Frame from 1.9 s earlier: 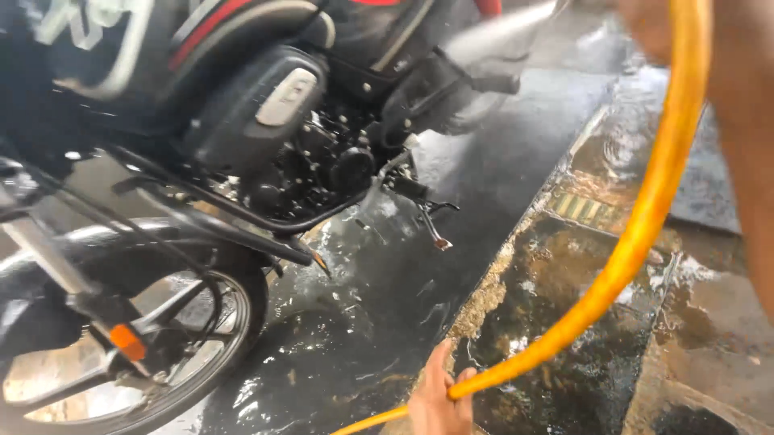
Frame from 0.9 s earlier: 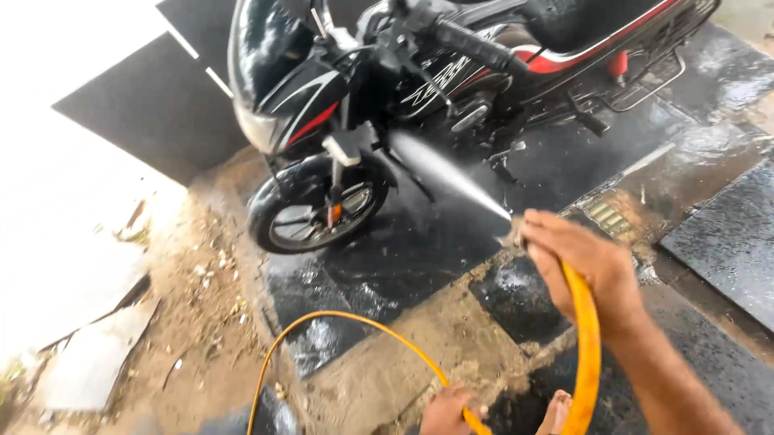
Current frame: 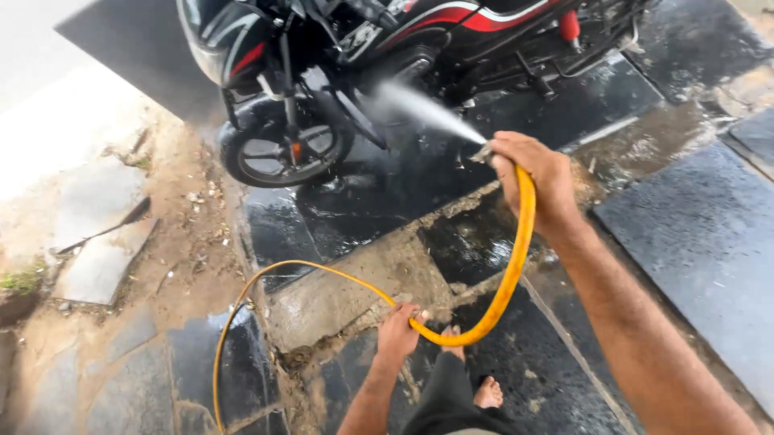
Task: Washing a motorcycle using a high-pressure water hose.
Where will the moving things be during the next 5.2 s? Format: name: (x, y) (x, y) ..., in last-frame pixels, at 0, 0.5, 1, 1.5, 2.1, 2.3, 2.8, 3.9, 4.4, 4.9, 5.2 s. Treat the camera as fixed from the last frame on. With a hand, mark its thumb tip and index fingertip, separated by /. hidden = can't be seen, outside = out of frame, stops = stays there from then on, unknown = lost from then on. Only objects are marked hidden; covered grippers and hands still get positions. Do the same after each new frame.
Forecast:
yellow pressure hose with metal nozzle: (498, 304) (581, 262) (665, 179) (703, 184) (690, 196) (672, 193) (668, 154) (628, 145) (643, 111) (725, 105) outside
left hand: (425, 315)/(416, 309) (474, 285)/(464, 284) (527, 213)/(519, 215) (575, 216)/(562, 220) (585, 210)/(577, 212) (583, 209)/(577, 209) (684, 167)/(662, 156) (657, 184)/(615, 181) unknown
right hand: (499, 161)/(494, 148) (616, 119)/(615, 107) (761, 45)/(761, 37) (722, 78)/(712, 76) (678, 113)/(668, 111) (650, 116)/(642, 113) (619, 118)/(613, 114) (595, 94)/(594, 88) (594, 79)/(587, 72) outside (767, 34)/(764, 29)

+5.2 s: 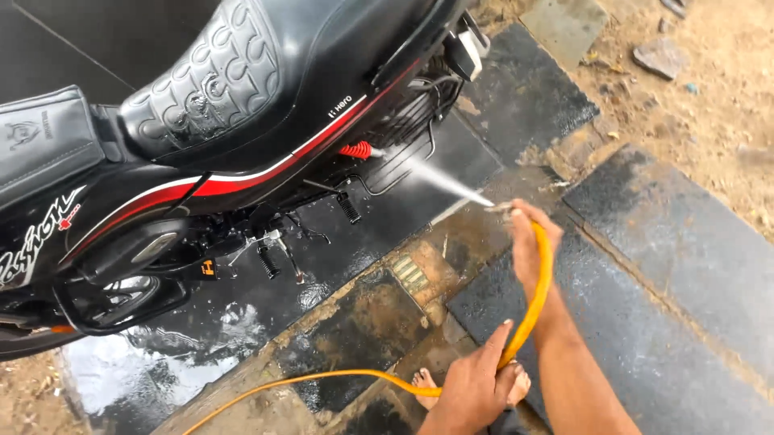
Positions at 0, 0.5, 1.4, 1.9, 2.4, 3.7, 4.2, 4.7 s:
yellow pressure hose with metal nozzle: (532, 314) (549, 336) outside outside outside (486, 349) (372, 260) (368, 283)
left hand: (518, 372)/(503, 324) (539, 385)/(529, 344) outside/(549, 423) outside outside unknown
right hand: (518, 218)/(518, 206) (514, 240)/(508, 231) outside (510, 249)/(496, 243) outside (347, 269)/(335, 262) (309, 218)/(302, 210) (261, 224)/(257, 219)

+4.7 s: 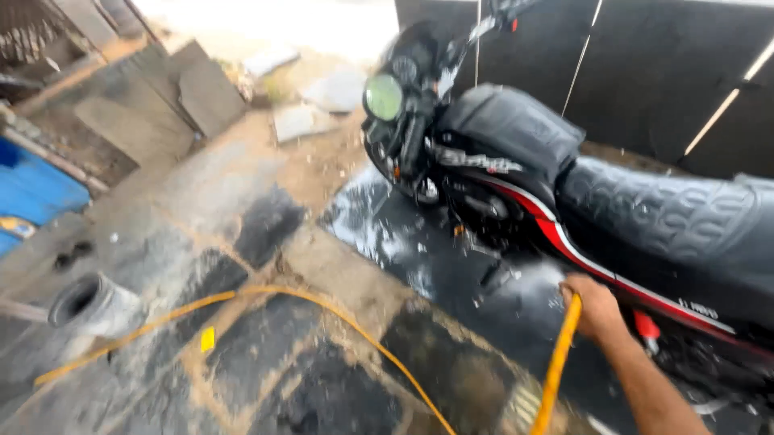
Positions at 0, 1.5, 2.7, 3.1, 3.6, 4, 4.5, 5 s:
yellow pressure hose with metal nozzle: (554, 381) (579, 336) (648, 216) (692, 207) (542, 216) (632, 289) (721, 393) outside
left hand: outside/(487, 425) (564, 415)/(550, 414) (542, 140)/(533, 143) (546, 190)/(546, 164) (501, 281)/(524, 301) (566, 404)/(550, 386) outside outside
right hand: (557, 281)/(558, 276) (554, 207)/(550, 208) (604, 152)/(607, 157) (648, 114)/(649, 119) (546, 24)/(546, 31) (615, 83)/(607, 81) (728, 150)/(709, 144) outside

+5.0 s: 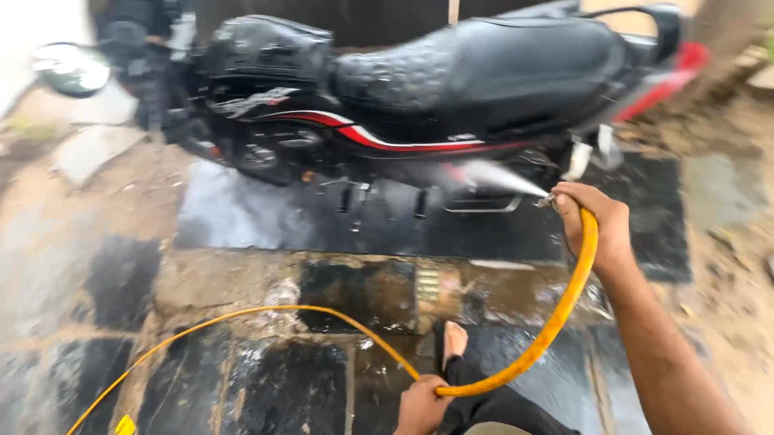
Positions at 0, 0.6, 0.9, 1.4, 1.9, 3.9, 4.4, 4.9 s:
yellow pressure hose with metal nozzle: (544, 341) (662, 380) (700, 365) outside (691, 165) outside outside outside
left hand: (457, 395)/(449, 389) (513, 408)/(494, 405) (543, 391)/(526, 395) (678, 308)/(667, 322) (605, 233)/(600, 235) unknown
right hand: (561, 198)/(558, 190) (769, 232)/(761, 222) (770, 208)/(764, 201) outside (718, 58)/(708, 67) outside outside outside

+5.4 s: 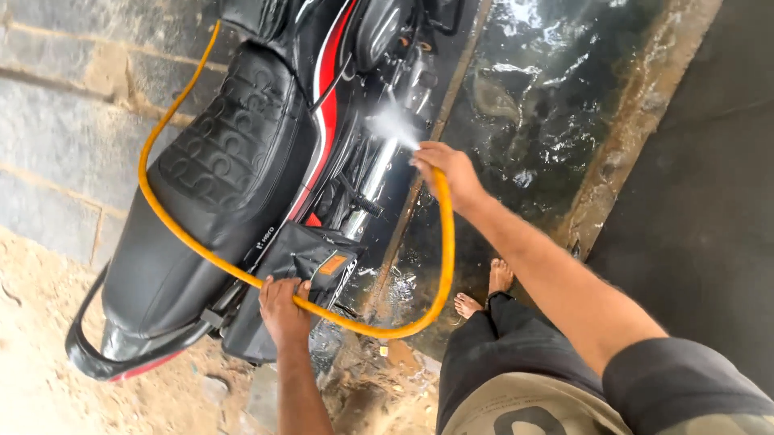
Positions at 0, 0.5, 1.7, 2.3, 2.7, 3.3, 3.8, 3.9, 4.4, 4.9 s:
yellow pressure hose with metal nozzle: (417, 326) (447, 305) (490, 320) (536, 293) (602, 281) (618, 305) (474, 365) (483, 355) (549, 309) (509, 341)
left hand: (306, 283)/(297, 283) (350, 283)/(350, 284) (498, 352)/(473, 336) (541, 322)/(512, 302) (581, 323)/(542, 278) (612, 369)/(567, 303) (544, 389)/(502, 349) (547, 389)/(505, 347) (535, 375)/(506, 346) (504, 401)/(475, 371)
right hand: (416, 161)/(411, 157) (439, 140)/(435, 131) (484, 177)/(481, 168) (549, 128)/(546, 121) (587, 26)/(580, 11) (440, 151)/(432, 137) (286, 369)/(269, 361) (298, 353)/(278, 349) (475, 182)/(466, 174) (453, 227)/(445, 219)

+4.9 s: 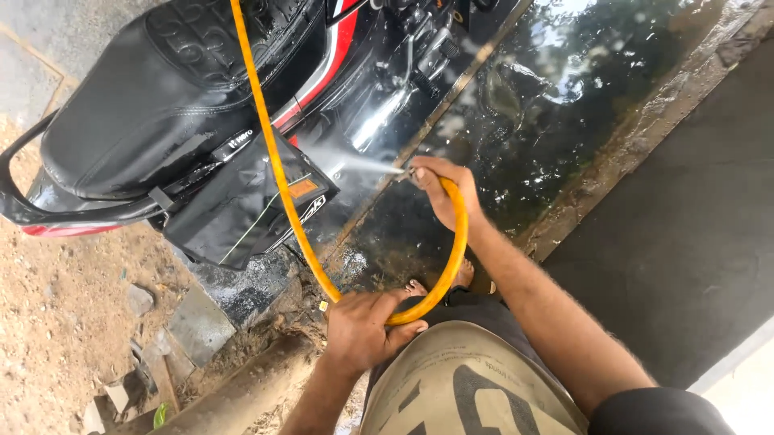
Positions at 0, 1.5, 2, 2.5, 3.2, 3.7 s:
yellow pressure hose with metal nozzle: (447, 278) (492, 245) (516, 224) (588, 168) (626, 150) (612, 170)
left hand: (426, 325)/(407, 295) (474, 286)/(449, 267) (487, 281)/(463, 257) (543, 244)/(516, 211) (562, 238)/(530, 193) (555, 273)/(529, 222)
right hand: (428, 164)/(423, 155) (509, 119)/(508, 112) (519, 72)/(516, 59) outside outside outside

